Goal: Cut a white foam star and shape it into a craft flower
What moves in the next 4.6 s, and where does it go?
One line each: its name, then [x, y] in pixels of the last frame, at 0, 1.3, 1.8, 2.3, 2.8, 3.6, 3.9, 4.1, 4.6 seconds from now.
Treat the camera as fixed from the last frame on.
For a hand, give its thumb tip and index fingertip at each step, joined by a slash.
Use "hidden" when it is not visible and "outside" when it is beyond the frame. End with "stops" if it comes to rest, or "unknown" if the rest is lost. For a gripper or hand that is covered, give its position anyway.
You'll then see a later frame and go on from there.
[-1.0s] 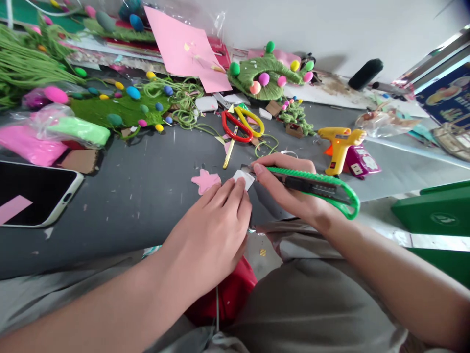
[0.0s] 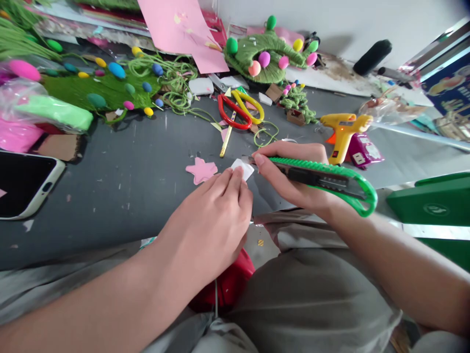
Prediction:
green utility knife: [317, 176] [336, 152] [335, 151] [327, 150] [337, 153] [335, 155] [324, 159] [323, 166] [322, 170]
right hand: [258, 160]/[255, 166] [270, 159]/[267, 157] [270, 161]/[265, 157] [271, 165]/[263, 161] [277, 167]/[271, 162] [264, 148]/[262, 156] [261, 149]/[258, 158] [259, 152]/[258, 162] [254, 156]/[257, 168]

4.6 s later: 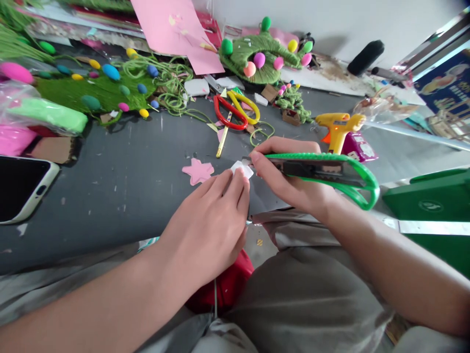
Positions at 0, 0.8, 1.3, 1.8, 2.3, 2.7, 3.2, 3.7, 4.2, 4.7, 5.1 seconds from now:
green utility knife: [316, 170] [355, 155] [325, 160] [321, 147] [315, 147] [315, 147] [351, 144] [325, 164] [323, 162] [315, 167] [316, 178]
left hand: [245, 218]/[247, 180] [243, 219]/[247, 181] [240, 212]/[242, 181] [235, 212]/[239, 186] [235, 212]/[238, 188] [235, 213]/[238, 191] [239, 214]/[242, 182] [244, 212]/[244, 175] stops
right hand: [249, 156]/[253, 169] [274, 140]/[271, 149] [262, 155]/[258, 154] [264, 155]/[259, 154] [263, 162]/[257, 158] [266, 167]/[257, 161] [277, 142]/[272, 147] [257, 151]/[257, 159] [257, 150]/[256, 158] [254, 157]/[253, 161] [259, 163]/[255, 168]

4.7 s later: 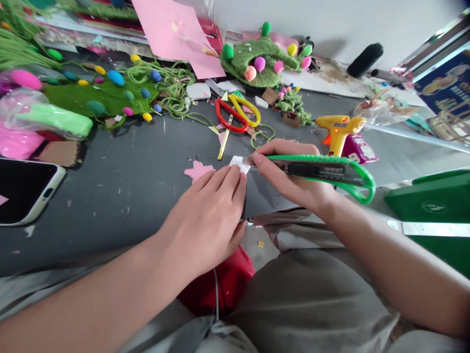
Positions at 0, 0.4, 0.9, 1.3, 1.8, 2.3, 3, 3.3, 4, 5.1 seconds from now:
green utility knife: [316, 170] [317, 180] [323, 184] [347, 182] [332, 166] [327, 162] [318, 167] [317, 154] [334, 149] [316, 155]
notched white foam piece: [239, 165] [240, 166] [239, 165] [239, 165] [238, 167] [239, 174] stops
left hand: [246, 213]/[245, 176] [245, 213]/[243, 179] [245, 214]/[244, 178] [246, 213]/[245, 178] [244, 214]/[243, 181] [242, 217]/[243, 189] [242, 218]/[243, 191] [243, 217]/[243, 188] [240, 218]/[243, 187] [236, 217]/[249, 192]
right hand: [255, 159]/[254, 164] [260, 166]/[256, 170] [263, 171]/[259, 176] [274, 171]/[273, 177] [269, 154]/[266, 158] [263, 154]/[260, 160] [257, 160]/[254, 163] [259, 159]/[255, 160] [272, 147]/[269, 149] [263, 146]/[262, 145]

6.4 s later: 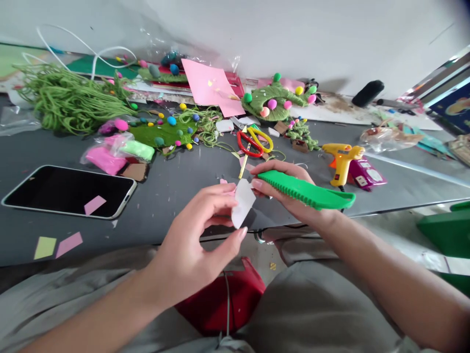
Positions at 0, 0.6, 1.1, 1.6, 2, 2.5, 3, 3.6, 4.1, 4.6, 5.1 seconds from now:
green utility knife: [303, 190] [297, 202] [319, 140] [331, 148] [329, 148] [336, 164] [306, 200] [264, 171] [268, 168] [269, 169] [232, 179]
notched white foam piece: [243, 203] [233, 215] [255, 133] [261, 128] stops
rectangular white foam piece: [225, 126] [225, 126] [225, 126] [228, 125] [229, 128] [235, 209] [185, 208] [193, 196] stops
small green star with colored beads: [187, 139] [187, 139] [187, 139] [187, 139] [187, 139] [187, 139] [187, 139] [187, 139] [187, 133] [181, 136] [187, 179]
left hand: [236, 228]/[239, 208] [234, 213]/[236, 208] [229, 155]/[226, 155] [229, 133]/[230, 123] [233, 136]/[231, 117] [241, 213]/[235, 191] [189, 213]/[185, 188] [182, 152]/[175, 136] [180, 146]/[184, 138] [174, 151]/[177, 129] [174, 182]/[190, 161]
right hand: [250, 188]/[251, 176] [240, 204]/[239, 193] [267, 126]/[272, 123] [296, 124]/[301, 121] [292, 127]/[294, 127] [279, 153]/[277, 149] [257, 193]/[255, 184] [219, 166]/[221, 156] [222, 162]/[226, 153] [223, 163]/[226, 154] [192, 175]/[201, 165]

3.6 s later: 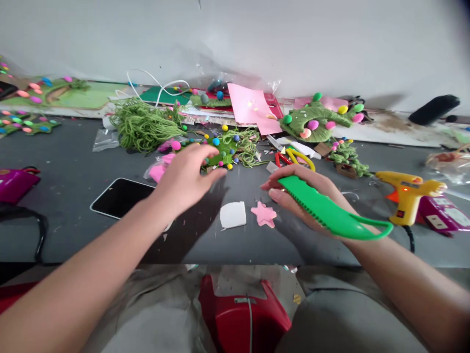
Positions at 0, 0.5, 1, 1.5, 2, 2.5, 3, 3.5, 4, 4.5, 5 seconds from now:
green utility knife: [323, 208] [328, 206] [329, 206] [281, 209] [264, 200] [242, 196] [255, 189] [250, 195] [247, 197] [248, 195] [249, 194]
rectangular white foam piece: [233, 215] [233, 215] [233, 215] [233, 215] [233, 215] [233, 215] [219, 202] [213, 189] [222, 183] stops
small green star with colored beads: [226, 157] [229, 154] [225, 157] [229, 200] [230, 198] [223, 198] [226, 194] [222, 190] stops
left hand: [228, 174]/[221, 158] [224, 166]/[227, 158] [220, 172]/[223, 151] [218, 202]/[233, 182] [214, 222]/[223, 209] [221, 287]/[226, 246] [228, 271]/[226, 223] [215, 252]/[218, 208] [223, 240]/[220, 205] [219, 226]/[222, 197] [229, 220]/[229, 197]
right hand: [269, 195]/[270, 184] [274, 192]/[276, 182] [274, 193]/[275, 182] [241, 201]/[246, 189] [230, 196]/[236, 187] [221, 201]/[230, 183] [225, 194]/[231, 177] [221, 189]/[230, 174] stops

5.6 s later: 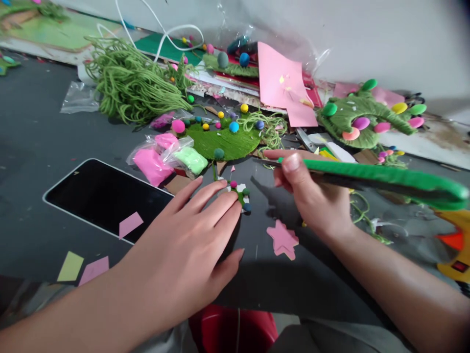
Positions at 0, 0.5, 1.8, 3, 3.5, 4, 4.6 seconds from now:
green utility knife: [363, 176] [354, 148] [329, 191] [327, 158] [353, 113] [334, 135] [333, 142]
right hand: [277, 156]/[265, 161] [269, 153]/[275, 165] [248, 184]/[246, 182] [267, 173]/[270, 166] [323, 152]/[353, 170] [336, 149]/[352, 153] [320, 203]/[318, 209]

